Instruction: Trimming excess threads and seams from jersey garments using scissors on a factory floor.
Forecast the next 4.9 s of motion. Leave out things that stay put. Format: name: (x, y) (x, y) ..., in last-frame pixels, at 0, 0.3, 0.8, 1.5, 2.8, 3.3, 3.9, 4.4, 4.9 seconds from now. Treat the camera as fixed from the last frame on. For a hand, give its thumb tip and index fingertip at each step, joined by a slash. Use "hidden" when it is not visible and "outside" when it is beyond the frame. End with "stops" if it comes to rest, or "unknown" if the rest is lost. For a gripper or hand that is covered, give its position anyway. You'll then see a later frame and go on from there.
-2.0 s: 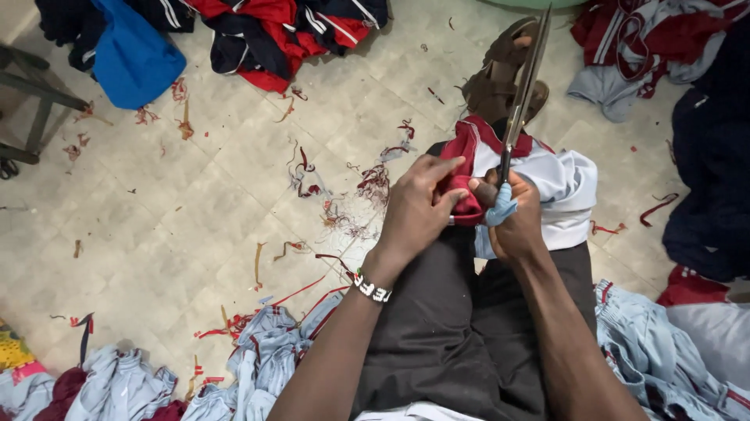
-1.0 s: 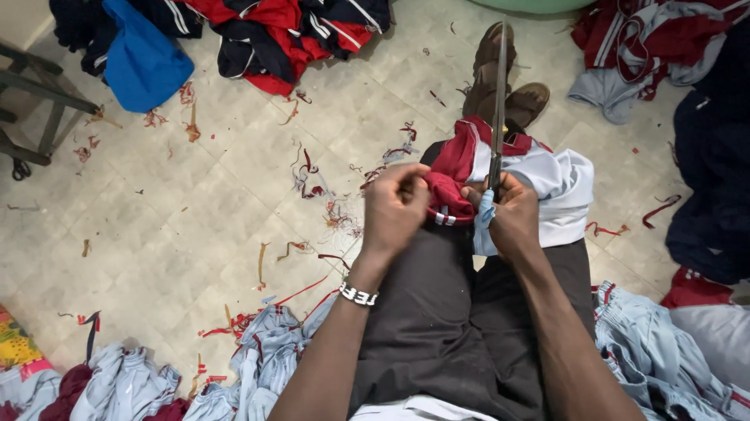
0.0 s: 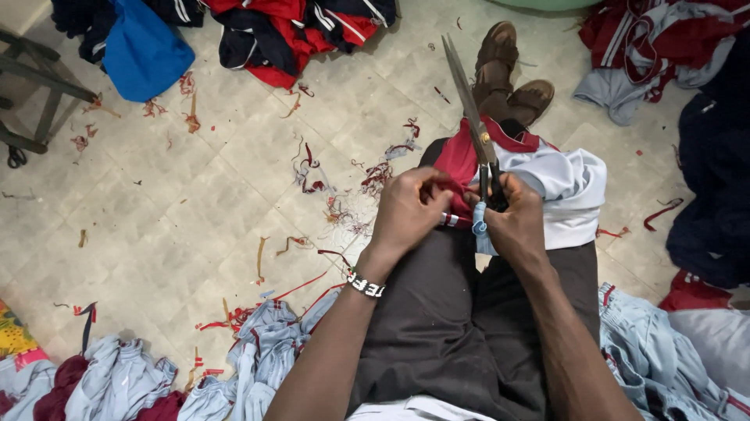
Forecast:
large tailor scissors with blue-wrapped handle: (482, 138) (485, 143) (526, 215) (513, 219) (512, 181) (531, 233) (512, 225) (502, 226) (502, 225)
light grey jersey with red sleeves: (527, 173) (530, 172) (513, 176) (516, 178) (519, 168) (513, 172) (515, 169) (510, 166) (513, 173)
left hand: (447, 196)/(448, 182) (432, 184)/(437, 183) (420, 179)/(425, 175) (426, 184)/(432, 180) (414, 147)/(407, 130) (437, 186)/(422, 128) (455, 205)/(445, 140) (450, 209)/(437, 141) (455, 210)/(450, 157)
right hand: (462, 198)/(481, 195) (476, 204)/(492, 198) (583, 276)/(587, 259) (572, 274)/(581, 250) (505, 242)/(527, 239) (539, 308)/(571, 296) (512, 303)/(550, 289) (499, 310)/(542, 293) (499, 304)/(537, 295)

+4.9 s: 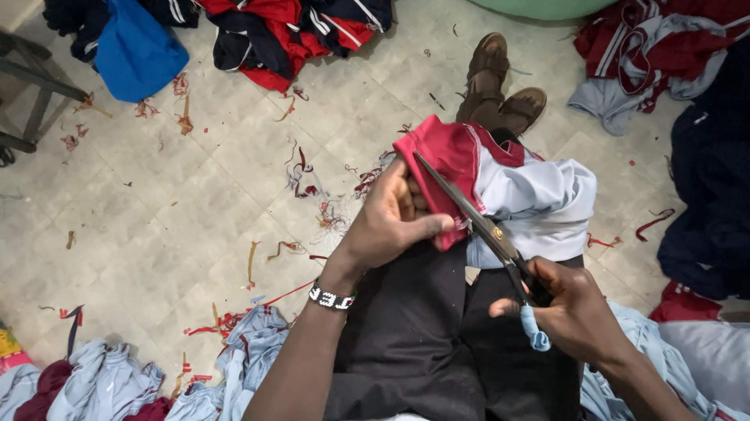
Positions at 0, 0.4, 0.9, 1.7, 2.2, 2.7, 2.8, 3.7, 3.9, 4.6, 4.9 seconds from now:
large tailor scissors with blue-wrapped handle: (496, 235) (503, 239) (499, 240) (502, 248) (516, 262) (512, 265) (510, 255) (510, 254) (511, 260) stops
left hand: (447, 222)/(443, 168) (453, 212)/(446, 178) (455, 227)/(447, 182) (458, 230)/(452, 174) (449, 211)/(454, 163) (458, 220)/(452, 152) (466, 227)/(463, 153) (461, 223)/(453, 146) (463, 225)/(451, 152) (460, 229)/(445, 148) (458, 230)/(441, 147)
right hand: (493, 316)/(531, 308) (495, 318)/(535, 308) (494, 319)/(533, 312) (493, 328)/(533, 315) (505, 338)/(549, 336) (498, 344)/(543, 341) (496, 337)/(539, 332) (496, 334)/(542, 328) (496, 339)/(543, 335) (502, 343)/(551, 340) (503, 345)/(551, 340)

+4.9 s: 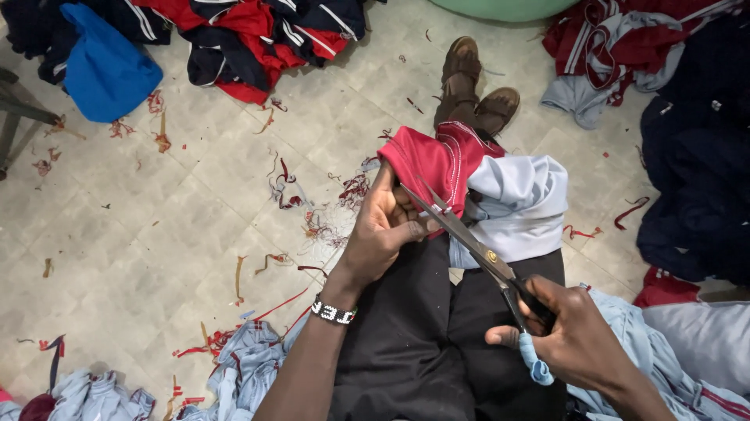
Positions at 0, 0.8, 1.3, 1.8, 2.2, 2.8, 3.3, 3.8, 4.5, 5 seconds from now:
large tailor scissors with blue-wrapped handle: (490, 256) (488, 258) (487, 255) (485, 250) (485, 247) (443, 307) (459, 315) stops
light grey jersey with red sleeves: (490, 184) (485, 186) (491, 187) (496, 193) (496, 193) (484, 182) (527, 187) (567, 187) (549, 218) (544, 206)
left hand: (436, 229)/(416, 148) (433, 220)/(427, 165) (448, 240)/(443, 181) (454, 249)/(447, 210) (445, 248)/(435, 217) (430, 212)/(441, 186) (552, 177)/(550, 160) (569, 193)/(572, 174) (564, 177)/(558, 175) (531, 173)/(531, 139)
right hand: (488, 340)/(534, 332) (487, 339)/(533, 333) (482, 340)/(526, 331) (480, 334)/(520, 328) (478, 334)/(526, 321) (512, 350)/(499, 314) (542, 196)/(539, 184) (619, 169)/(594, 155) (554, 206)/(590, 164) (643, 193)/(627, 178)

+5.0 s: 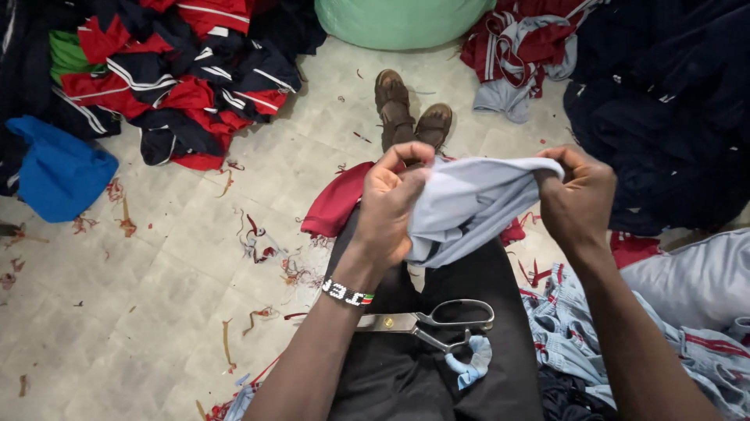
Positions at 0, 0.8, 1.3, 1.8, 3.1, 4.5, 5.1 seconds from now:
large tailor scissors with blue-wrapped handle: (394, 322) (394, 322) (394, 322) (385, 325) (366, 167) (401, 272) (407, 283)
light grey jersey with red sleeves: (463, 205) (598, 167) (414, 228) (408, 222) (403, 229) (430, 232) (429, 232)
left hand: (437, 180)/(432, 150) (448, 195)/(444, 198) (347, 282)/(353, 251) (347, 265)/(340, 266) (381, 278)/(376, 277) (365, 229)/(364, 209) (356, 219)/(358, 206)
right hand: (546, 173)/(530, 163) outside (444, 197)/(435, 184) (498, 363)/(464, 333) (397, 213)/(410, 208) (463, 321)/(455, 348) (482, 333)/(464, 361)

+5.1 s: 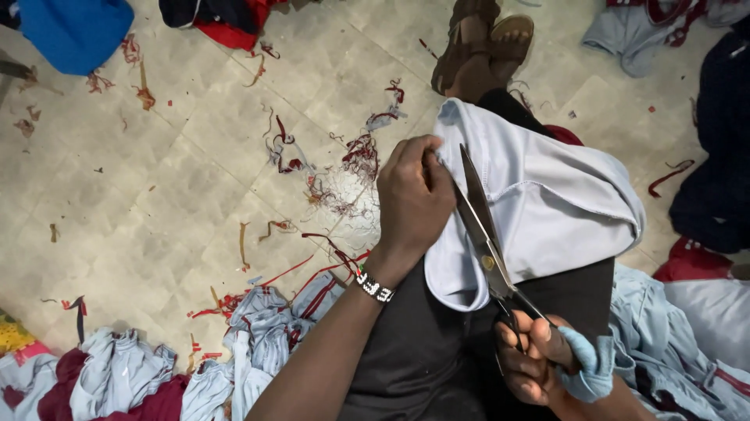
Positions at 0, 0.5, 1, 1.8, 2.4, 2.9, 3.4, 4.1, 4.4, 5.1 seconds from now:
large tailor scissors with blue-wrapped handle: (489, 262) (479, 235) (490, 243) (481, 274) (539, 104) (546, 19) (561, 76) (586, 170) (502, 221) (526, 316)
light grey jersey with red sleeves: (525, 199) (526, 195) (529, 195) (528, 193) (504, 201) (523, 191) (520, 185) (523, 190) (509, 194) (479, 226)
left hand: (435, 161)/(441, 144) (430, 157)/(438, 152) (409, 169)/(414, 133) (432, 173)/(437, 169) (362, 160)/(331, 148) (456, 218)/(443, 209) (447, 72)/(442, 63) (394, 143)/(393, 140) (362, 168)/(378, 157) (402, 246)/(400, 243)
right hand: (543, 322)/(511, 342) (530, 281)/(496, 312) (555, 291)/(508, 326) (530, 335)/(509, 355) (505, 191)/(541, 170) (553, 70)/(558, 71) outside (583, 258)/(600, 239) (511, 311)/(514, 287) outside/(589, 414)

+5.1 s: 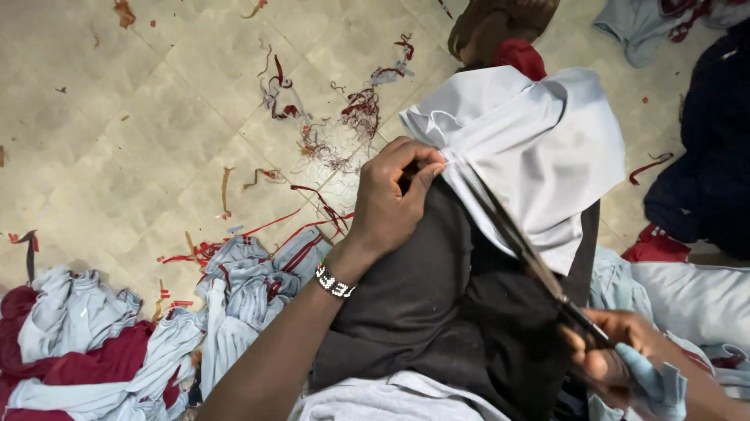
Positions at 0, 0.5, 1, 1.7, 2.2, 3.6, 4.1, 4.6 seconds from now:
large tailor scissors with blue-wrapped handle: (536, 267) (497, 246) (518, 236) (489, 224) (479, 64) (654, 132) (609, 232) (608, 296)
light grey jersey with red sleeves: (527, 152) (525, 149) (527, 146) (523, 148) (534, 112) (571, 122) (561, 116) (580, 118)
left hand: (441, 171)/(441, 166) (429, 169)/(433, 168) (429, 142)/(431, 139) (400, 134)/(410, 135) (433, 126)/(424, 134) (535, 174)/(512, 164) (556, 184)/(553, 164) (564, 202)/(567, 179)
right hand: (580, 362)/(584, 360) (537, 320)/(538, 329) (552, 307)/(549, 331) (498, 304)/(517, 298) (475, 154)/(497, 135) (557, 229)/(596, 224) (575, 307)/(607, 302) (579, 371)/(618, 364)

